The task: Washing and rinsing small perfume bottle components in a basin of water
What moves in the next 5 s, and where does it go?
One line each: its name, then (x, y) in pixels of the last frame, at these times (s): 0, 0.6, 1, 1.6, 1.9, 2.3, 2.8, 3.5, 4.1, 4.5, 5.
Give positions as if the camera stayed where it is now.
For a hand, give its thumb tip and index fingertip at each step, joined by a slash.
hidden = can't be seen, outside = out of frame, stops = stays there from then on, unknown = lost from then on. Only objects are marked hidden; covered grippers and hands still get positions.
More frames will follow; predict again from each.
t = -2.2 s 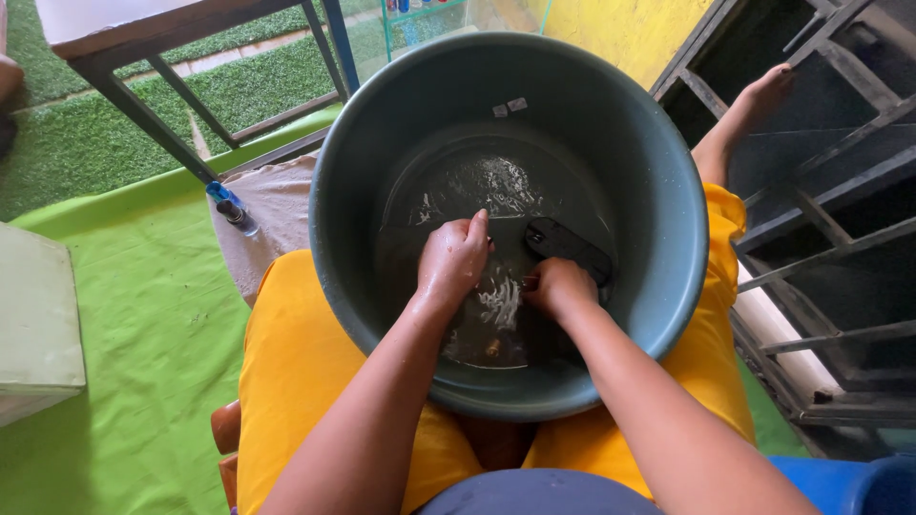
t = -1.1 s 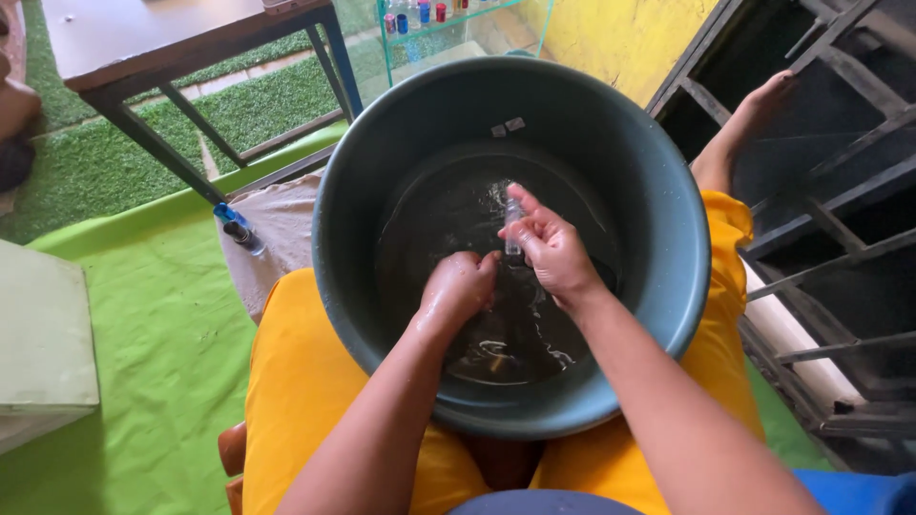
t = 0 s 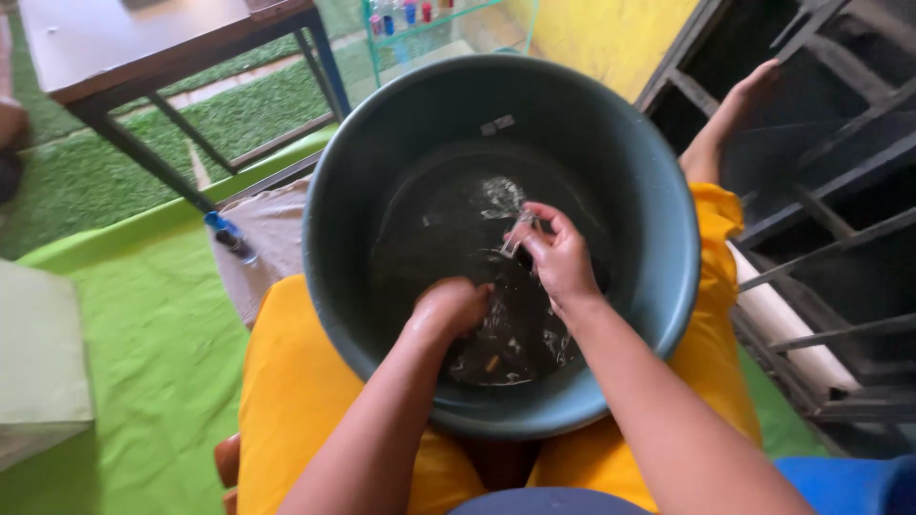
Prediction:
small clear glass perfume vial: (518, 235) (519, 254) (523, 247) (513, 260) (514, 244) (527, 242) (525, 240) (518, 246) stops
thin wooden toothpick: hidden hidden hidden hidden hidden hidden (550, 245) (538, 253) (527, 260) stops
left hand: (499, 281)/(477, 308) (496, 286)/(473, 320) (499, 293)/(470, 314) (508, 313)/(493, 305) (508, 305)/(492, 303) (466, 319)/(446, 336) (476, 319)/(452, 336) (480, 339)/(455, 354) stops
right hand: (505, 241)/(513, 212) (519, 241)/(524, 216) (518, 243)/(522, 216) (522, 238)/(528, 212) (510, 240)/(515, 215) (527, 235)/(528, 213) (517, 244)/(519, 217) (512, 247)/(511, 220) (504, 253)/(501, 235) (499, 259)/(497, 240) (500, 258)/(495, 240)

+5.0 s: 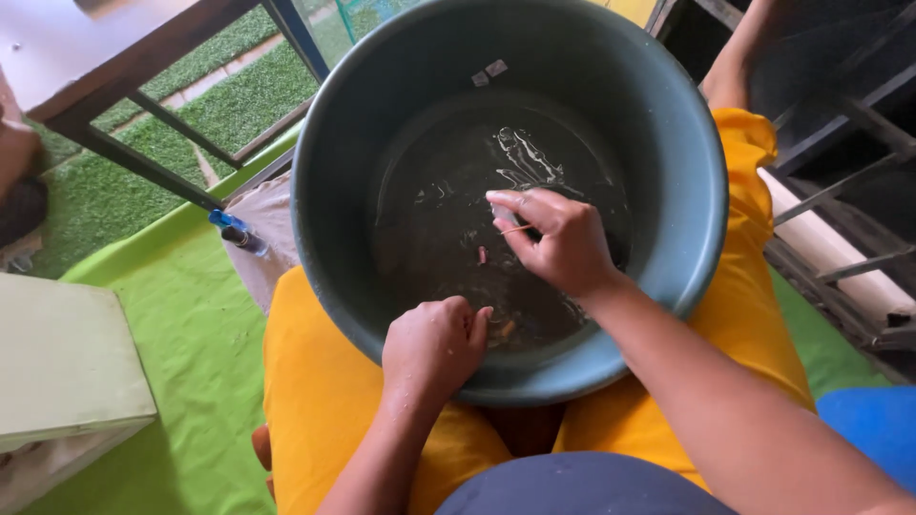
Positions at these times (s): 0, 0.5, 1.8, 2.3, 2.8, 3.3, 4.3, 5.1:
small clear glass perfume vial: (504, 215) (508, 213) (499, 216) (519, 243) (512, 303) (490, 311) hidden hidden
thin wooden toothpick: (518, 229) (514, 228) (517, 225) (511, 255) (505, 283) (497, 296) hidden (480, 310)
left hand: (486, 313)/(458, 338) (484, 306)/(454, 338) (483, 305)/(457, 333) (482, 302)/(458, 327) (481, 295)/(471, 272) (480, 300)/(471, 304) (468, 316)/(456, 327) (473, 314)/(457, 328)
right hand: (493, 227)/(484, 208) (502, 219)/(487, 199) (507, 228)/(498, 197) (511, 234)/(501, 225) (491, 296)/(497, 269) (502, 305)/(483, 284) (554, 300)/(546, 283) (553, 299)/(547, 281)

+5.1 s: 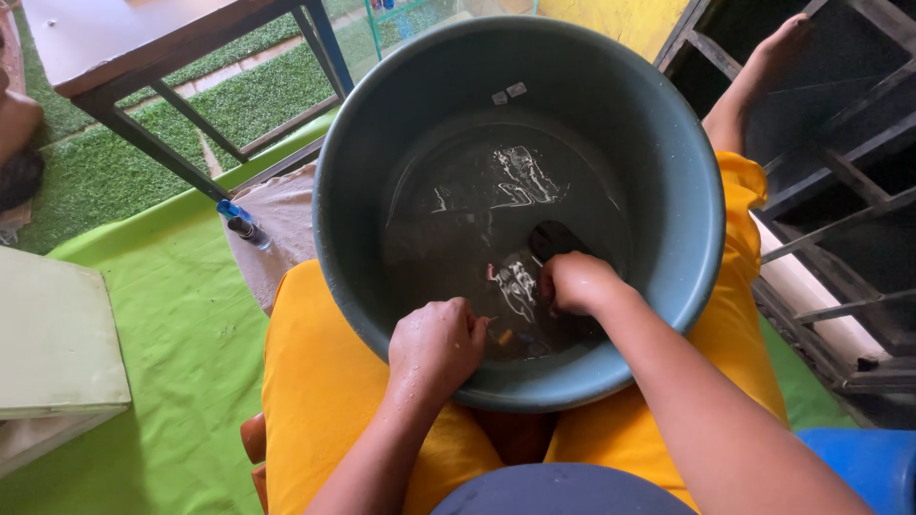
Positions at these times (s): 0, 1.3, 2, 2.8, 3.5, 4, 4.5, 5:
small clear glass perfume vial: hidden (506, 267) (494, 229) (507, 207) (502, 219) (499, 231) (508, 217) (504, 208)
right hand: (552, 316)/(547, 298) (506, 252)/(510, 231) (493, 214)/(499, 195) (506, 202)/(506, 184) (503, 202)/(505, 181) (503, 204)/(500, 185) (516, 195)/(511, 178) (513, 201)/(504, 179)

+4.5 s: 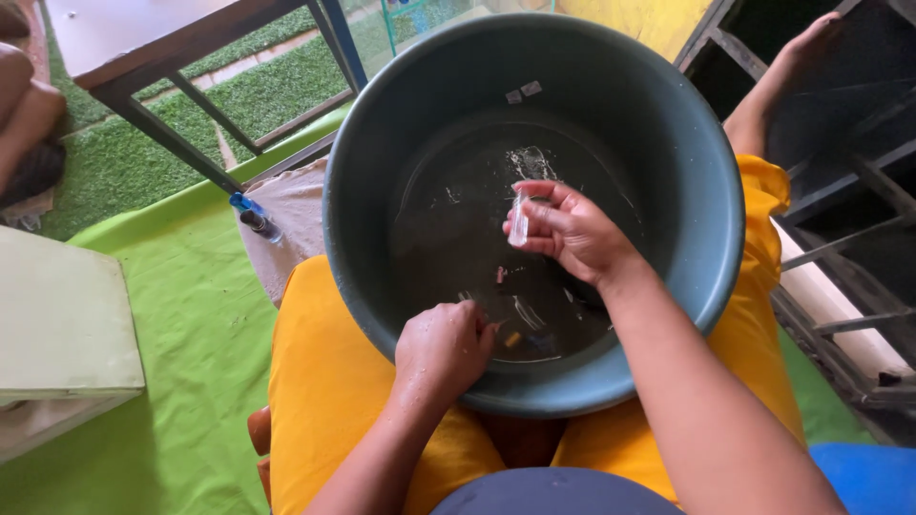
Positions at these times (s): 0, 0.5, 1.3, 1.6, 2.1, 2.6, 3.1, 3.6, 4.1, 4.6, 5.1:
small clear glass perfume vial: (518, 217) (514, 208) (506, 242) (517, 204) (506, 214) (508, 215) (509, 222) (511, 205) (516, 217) (514, 204) (510, 208)
right hand: (526, 195)/(522, 178) (524, 201)/(515, 178) (513, 219)/(498, 197) (526, 198)/(520, 176) (510, 211)/(507, 187) (511, 207)/(511, 187) (510, 212)/(510, 185) (514, 205)/(516, 173) (518, 208)/(520, 180) (517, 206)/(518, 176) (508, 213)/(512, 181)

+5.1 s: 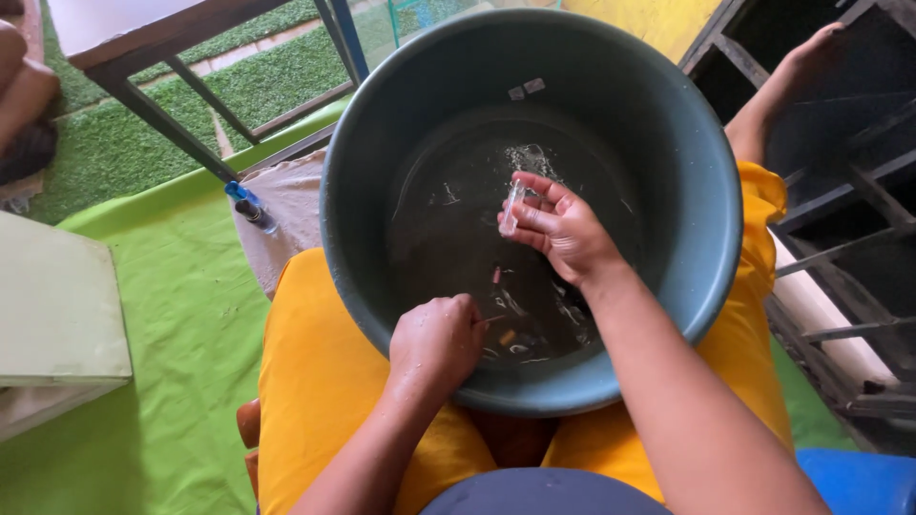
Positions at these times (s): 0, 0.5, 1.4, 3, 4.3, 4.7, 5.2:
small clear glass perfume vial: (512, 207) (507, 220) (501, 267) hidden hidden hidden hidden
left hand: (481, 325)/(471, 331) (484, 324)/(469, 331) (477, 325)/(469, 334) (458, 260)/(467, 259) (472, 287)/(457, 271) (488, 285)/(451, 284) unknown
right hand: (510, 212)/(515, 180) (510, 216)/(509, 184) (496, 262)/(493, 252) (531, 243)/(515, 247) (528, 268)/(539, 269) (519, 247)/(501, 244) unknown

